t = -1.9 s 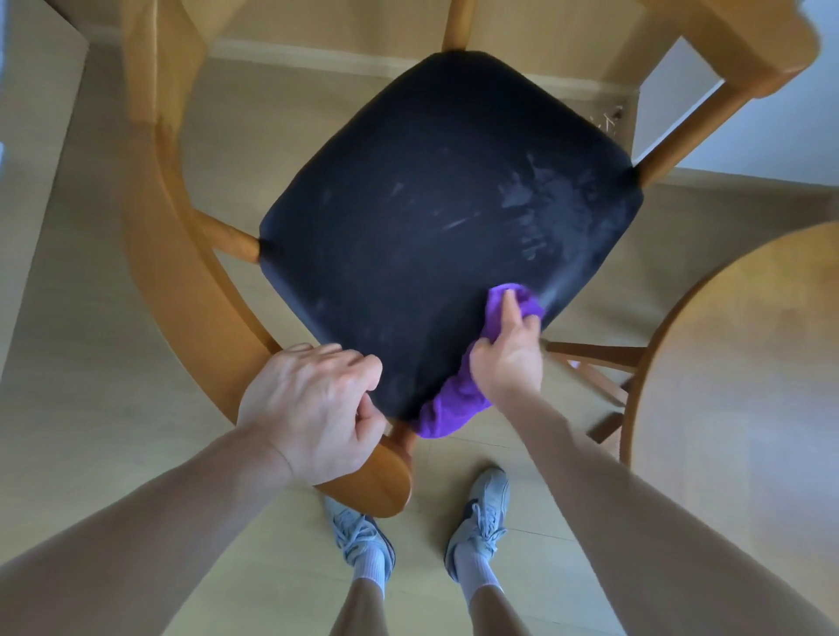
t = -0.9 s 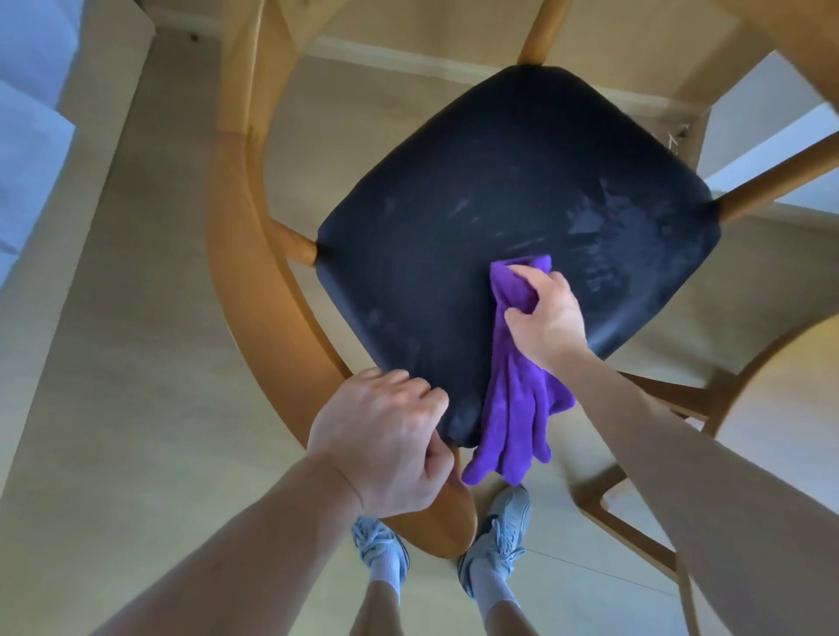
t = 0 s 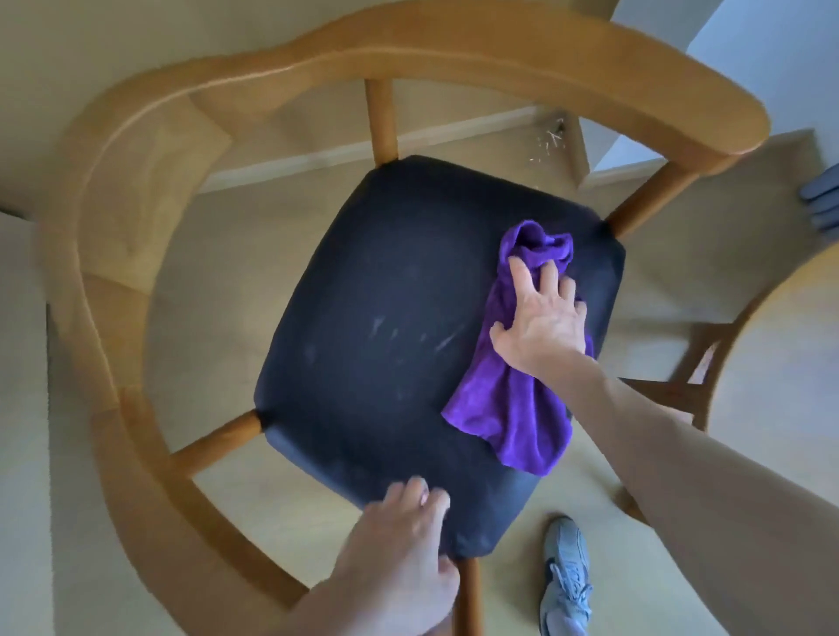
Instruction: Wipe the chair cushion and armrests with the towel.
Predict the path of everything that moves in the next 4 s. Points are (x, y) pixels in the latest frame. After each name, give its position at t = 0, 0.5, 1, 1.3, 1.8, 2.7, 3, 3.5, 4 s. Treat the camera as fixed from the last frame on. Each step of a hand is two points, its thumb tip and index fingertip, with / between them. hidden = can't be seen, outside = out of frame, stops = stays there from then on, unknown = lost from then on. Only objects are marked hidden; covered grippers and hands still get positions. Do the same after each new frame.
purple towel: (520, 357) (555, 320) (563, 322) (521, 362) (530, 336) (521, 298) (455, 380) (459, 371) (418, 324)
left hand: (445, 542)/(448, 495) (427, 358)/(460, 248) (431, 356)/(462, 248) (430, 356)/(460, 250) (432, 358)/(462, 251) (402, 395)/(380, 284) (396, 395)/(379, 289) (398, 405)/(377, 292) (394, 387)/(308, 324)
right hand: (497, 330)/(518, 262) (548, 273)/(565, 239) (556, 288)/(560, 261) (503, 369)/(509, 333) (514, 321)/(518, 292) (501, 268)/(529, 248) (411, 385)/(404, 371) (435, 362)/(417, 349) (376, 335)/(365, 308)

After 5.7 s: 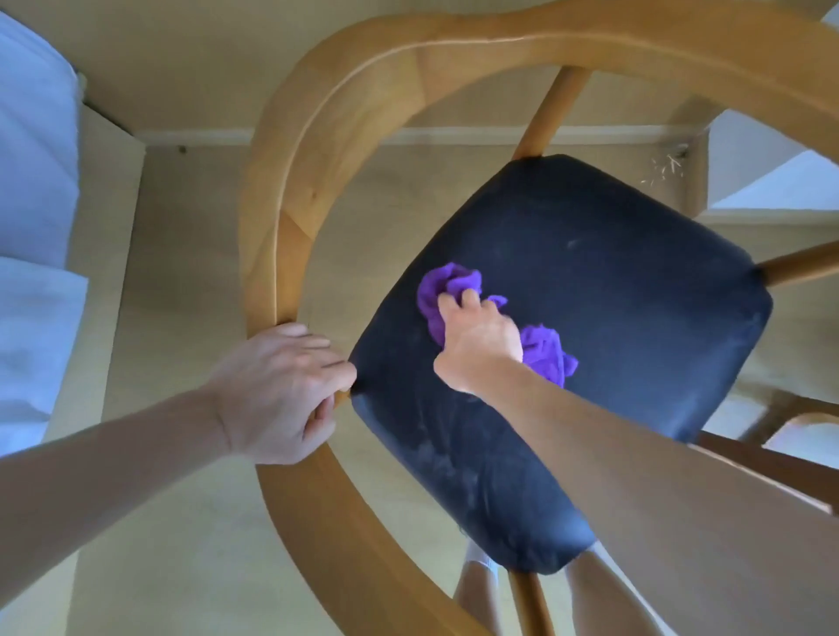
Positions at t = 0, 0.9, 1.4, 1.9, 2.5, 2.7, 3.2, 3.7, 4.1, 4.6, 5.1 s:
purple towel: (492, 328) (505, 582) outside outside outside outside outside outside outside outside outside
left hand: (333, 400)/(331, 400) (523, 543)/(529, 512) outside outside outside/(450, 571) (422, 614)/(364, 540) (417, 550)/(364, 553) (414, 541)/(370, 551) (411, 532)/(376, 522) (406, 527)/(367, 538) (408, 521)/(371, 527)
right hand: (455, 356)/(450, 313) (543, 631)/(514, 555) outside outside outside outside outside outside (521, 620)/outside (523, 634)/outside outside/(478, 625)

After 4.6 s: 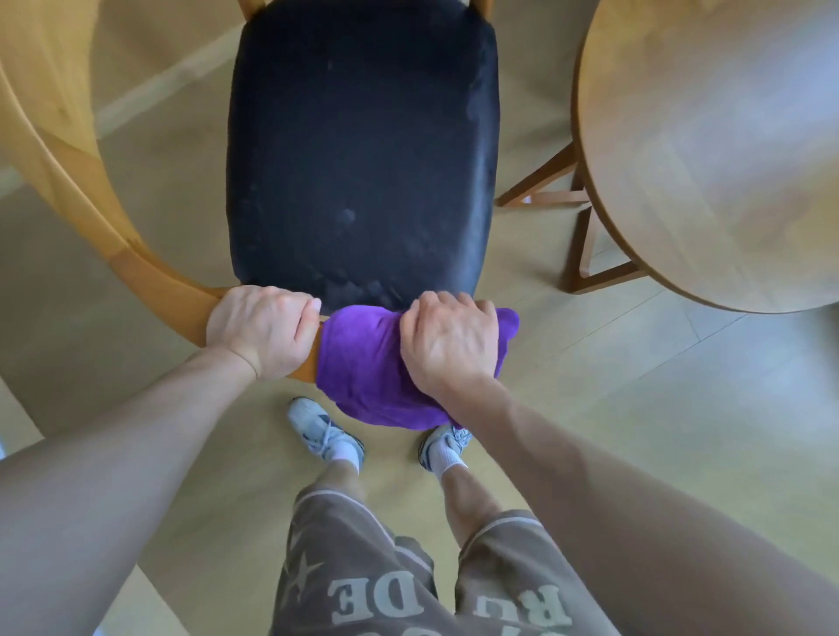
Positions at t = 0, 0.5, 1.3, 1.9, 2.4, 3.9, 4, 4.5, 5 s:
purple towel: (406, 365) (398, 352) (380, 370) (408, 347) (384, 359) (393, 343) (417, 356) (392, 346) (353, 342)
left hand: (312, 297)/(296, 326) (312, 294)/(298, 322) (312, 296)/(293, 326) (252, 274)/(219, 300) (213, 260)/(182, 280) (210, 262)/(181, 283) (214, 261)/(184, 283) (211, 263)/(181, 280) (207, 264)/(184, 280)
right hand: (417, 302)/(427, 329) (358, 368)/(395, 322) (381, 340)/(398, 324) (347, 339)/(364, 325) (374, 306)/(371, 330) (327, 348)/(343, 314) (366, 320)/(390, 326) (339, 337)/(348, 309) (292, 340)/(311, 305)

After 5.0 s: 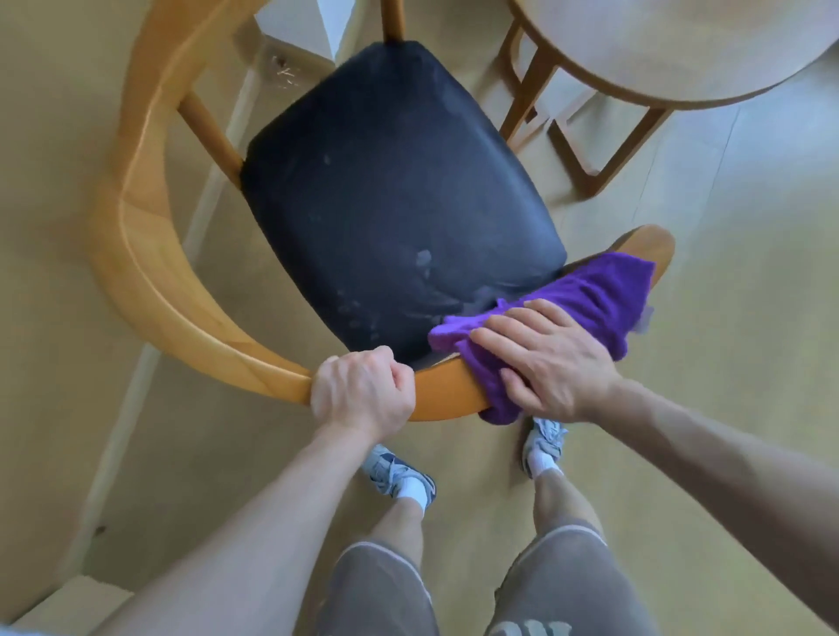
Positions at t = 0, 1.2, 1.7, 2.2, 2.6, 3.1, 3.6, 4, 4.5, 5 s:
purple towel: (551, 328) (463, 373) (466, 366) (439, 373) (424, 378) (453, 364) (413, 378) (358, 380) (220, 337) (309, 369)
left hand: (392, 360)/(383, 386) (283, 329)/(259, 334) (276, 336)/(253, 340) (273, 336)/(254, 338) (277, 337)/(256, 338) (269, 340)/(253, 342) (263, 330)/(257, 334) (160, 239)/(177, 257) (153, 221)/(186, 247) (168, 222)/(186, 247)
right hand: (502, 364)/(486, 331) (363, 383)/(385, 384) (416, 416)/(407, 369) (396, 422)/(379, 367) (361, 408)/(359, 377) (403, 410)/(390, 377) (365, 415)/(362, 379) (274, 400)/(297, 368) (163, 325)/(187, 301) (221, 379)/(253, 351)

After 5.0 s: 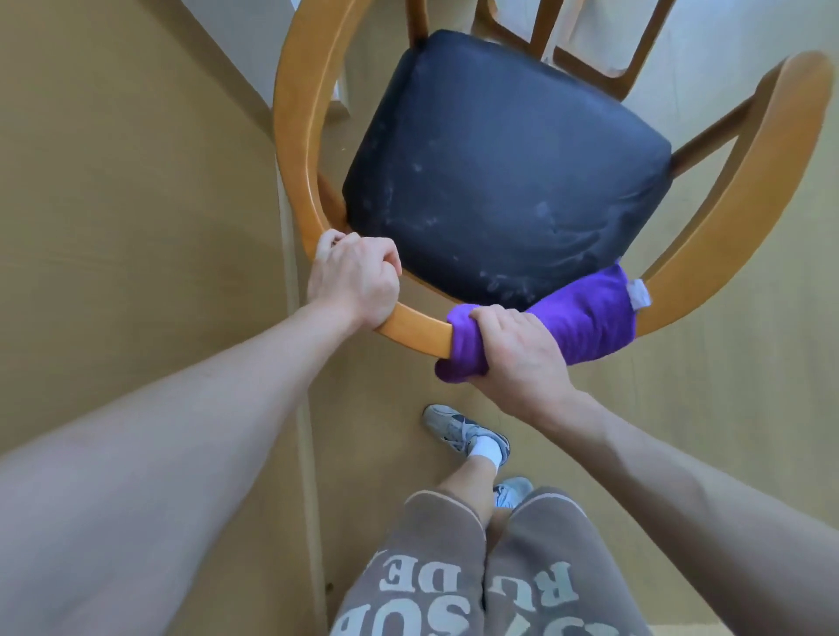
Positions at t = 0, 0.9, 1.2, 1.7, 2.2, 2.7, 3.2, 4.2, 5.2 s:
purple towel: (540, 328) (462, 334) (600, 319) (441, 323) (365, 299) (384, 293) (372, 277) (345, 255) (315, 71)
left hand: (386, 254)/(399, 271) (380, 261)/(395, 276) (387, 255)/(397, 270) (358, 253)/(386, 246) (340, 359)/(329, 331) (352, 264)/(306, 275) (341, 253)/(292, 263) (331, 231)/(303, 249) (332, 89)/(275, 58)
right hand: (465, 372)/(483, 336) (416, 361)/(426, 318) (541, 356)/(548, 340) (409, 361)/(407, 310) (336, 290)/(371, 295) (455, 301)/(389, 274) (451, 303)/(457, 326) (369, 224)/(335, 225) (325, 32)/(345, 51)

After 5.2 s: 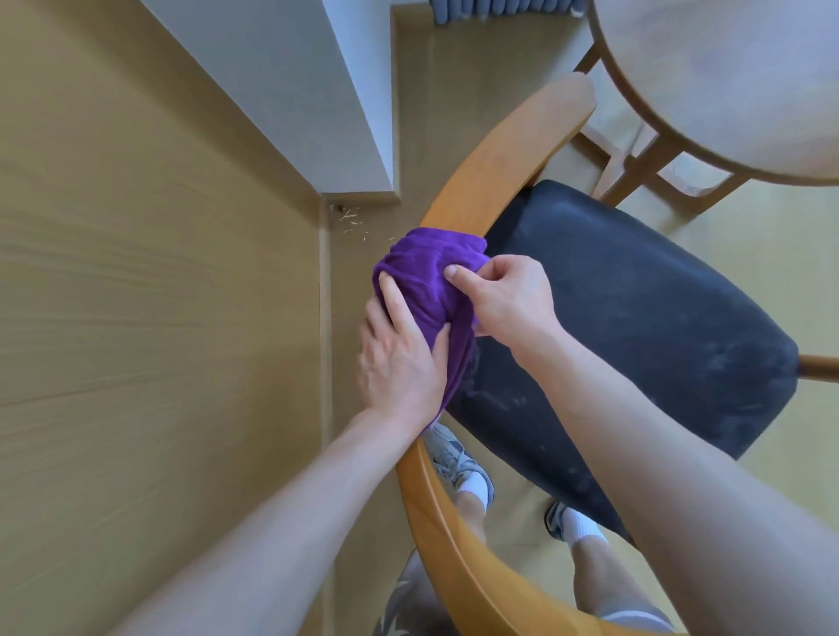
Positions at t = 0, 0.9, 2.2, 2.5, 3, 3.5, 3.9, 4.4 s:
purple towel: (430, 304) (453, 535) (429, 455) (423, 331) (475, 206) (542, 130) (538, 141) (539, 133)
left hand: (446, 323)/(380, 278) (460, 529)/(413, 528) (428, 441)/(395, 437) (433, 349)/(366, 307) (497, 221)/(441, 155) (574, 139)/(532, 70) (586, 120)/(538, 94) (555, 147)/(511, 87)
right hand: (447, 263)/(472, 293) (428, 500)/(453, 490) (405, 400)/(450, 418) (436, 290)/(463, 317) (515, 157)/(529, 187) (588, 80)/(604, 94) (580, 80)/(599, 100) (573, 108)/(567, 69)

